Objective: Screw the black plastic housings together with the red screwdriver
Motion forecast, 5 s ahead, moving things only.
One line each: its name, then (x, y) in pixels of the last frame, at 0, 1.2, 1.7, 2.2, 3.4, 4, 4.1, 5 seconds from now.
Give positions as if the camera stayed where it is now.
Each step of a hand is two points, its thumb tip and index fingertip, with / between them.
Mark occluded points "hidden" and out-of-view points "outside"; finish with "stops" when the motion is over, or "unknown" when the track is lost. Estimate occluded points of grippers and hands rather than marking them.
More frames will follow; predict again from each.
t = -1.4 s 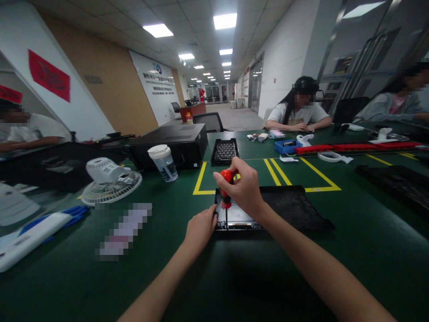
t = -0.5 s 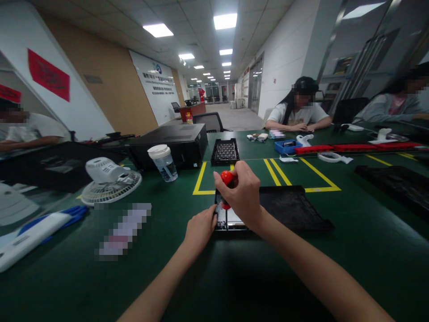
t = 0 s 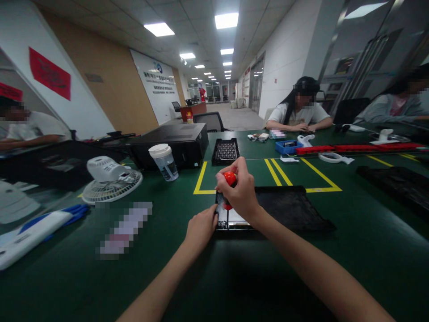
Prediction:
right hand: (218, 175)/(229, 174) (227, 172)/(216, 181) (228, 172)/(218, 182) (227, 176)/(217, 181) (223, 179)/(220, 178) (222, 179)/(228, 177) (221, 180)/(228, 178) (216, 179)/(228, 181)

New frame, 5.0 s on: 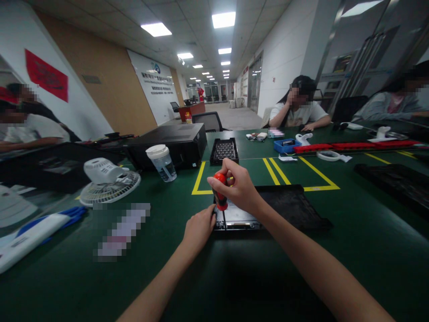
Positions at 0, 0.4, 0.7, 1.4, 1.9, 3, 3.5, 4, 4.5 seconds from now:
right hand: (210, 180)/(222, 181) (212, 176)/(227, 180) (214, 175)/(229, 181) (213, 175)/(228, 181) (213, 174)/(226, 179) (214, 178)/(214, 178) (223, 170)/(213, 181) (222, 174)/(214, 181) (221, 174)/(214, 179)

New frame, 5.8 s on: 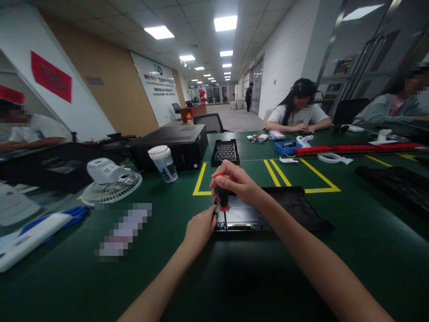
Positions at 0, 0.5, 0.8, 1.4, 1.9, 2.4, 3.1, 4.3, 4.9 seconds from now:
red and black screwdriver: (223, 197) (223, 196) (224, 196) (228, 195) (230, 195) (229, 195) (226, 196) (238, 224) (318, 272)
smooth black plastic housing: (271, 210) (271, 210) (272, 210) (272, 210) (273, 209) (274, 209) (272, 211) (271, 215) (252, 221)
left hand: (216, 216)/(217, 208) (216, 216)/(216, 208) (216, 216)/(217, 208) (216, 216)/(217, 207) (216, 216)/(218, 207) (216, 217)/(217, 209) (215, 217)/(217, 208) (194, 200)/(197, 194) (207, 211)/(208, 207)
right hand: (218, 181)/(219, 178) (216, 180)/(222, 180) (217, 178)/(225, 179) (218, 174)/(229, 178) (221, 171)/(237, 179) (218, 174)/(233, 183) (219, 172)/(229, 177) (208, 216)/(207, 212) (269, 265)/(265, 270)

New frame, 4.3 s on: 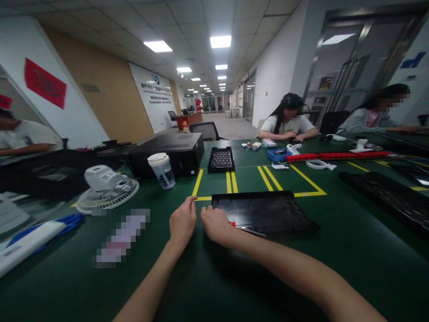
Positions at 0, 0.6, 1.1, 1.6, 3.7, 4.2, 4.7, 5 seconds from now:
red and black screwdriver: (234, 224) (303, 262) (301, 205) (279, 176) hidden hidden hidden hidden
smooth black plastic housing: (261, 213) (248, 216) (258, 181) (245, 164) (244, 158) stops
slotted black housing with cable: (389, 197) (389, 197) (389, 197) (389, 197) hidden (328, 224) (270, 218) (248, 213)
left hand: (194, 203)/(196, 198) (205, 214)/(206, 210) (209, 217)/(209, 214) (207, 216)/(207, 212) (208, 221)/(206, 219) (210, 222)/(209, 219) (222, 232)/(228, 212) (224, 250)/(235, 230)
right hand: (206, 218)/(205, 214) (262, 260)/(258, 265) (271, 204)/(271, 206) (256, 177)/(258, 178) unknown

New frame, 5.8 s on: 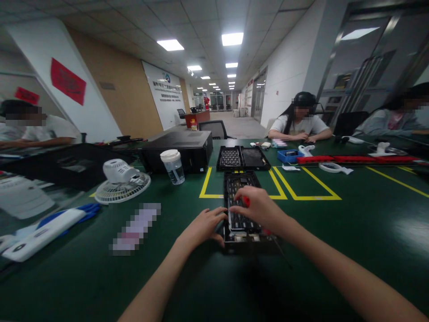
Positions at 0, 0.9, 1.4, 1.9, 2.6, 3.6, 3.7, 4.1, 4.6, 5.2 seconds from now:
red and black screwdriver: (248, 204) (293, 180) (295, 179) (298, 180) (292, 183) (302, 179) (303, 180) (304, 183) (303, 186) (302, 187)
slotted black housing with cable: (245, 207) (249, 203) (253, 202) stops
left hand: (223, 246)/(230, 220) (238, 249)/(242, 219) (255, 246)/(255, 230) (256, 224)/(254, 227) (258, 219)/(259, 217) (254, 220)/(253, 216) (255, 221)/(253, 218) (256, 223)/(253, 222) stops
right hand: (234, 209)/(237, 203) (304, 149)/(300, 162) (295, 153)/(293, 166) (298, 153)/(297, 166) (291, 156)/(290, 168) (328, 146)/(318, 161) (330, 145)/(321, 161) (337, 146)/(326, 164) (341, 146)/(326, 167) (346, 147)/(330, 170)

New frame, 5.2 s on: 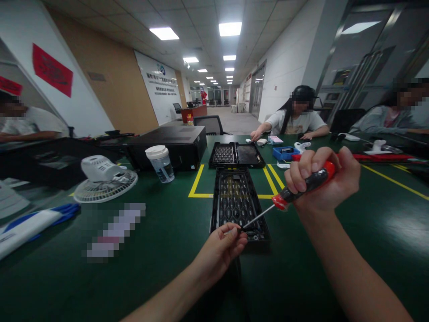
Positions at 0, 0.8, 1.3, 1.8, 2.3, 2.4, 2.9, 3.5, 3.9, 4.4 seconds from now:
red and black screwdriver: (290, 194) (282, 200) (287, 194) (259, 200) (253, 203) (253, 203) (249, 205) (241, 201) (244, 203) (247, 203)
small screw: (240, 229) (238, 226) (244, 221) hidden hidden hidden hidden hidden hidden hidden
left hand: (239, 230)/(238, 229) (237, 228)/(234, 227) (217, 210)/(221, 209) (213, 217)/(213, 205) stops
right hand: (345, 145)/(324, 175) (327, 158)/(315, 181) (328, 153)/(316, 175) (264, 170)/(263, 185) (256, 174)/(255, 189) (256, 174)/(254, 189) (255, 184)/(247, 193) (241, 182)/(234, 186) (250, 185)/(243, 188) (257, 186)/(247, 187)

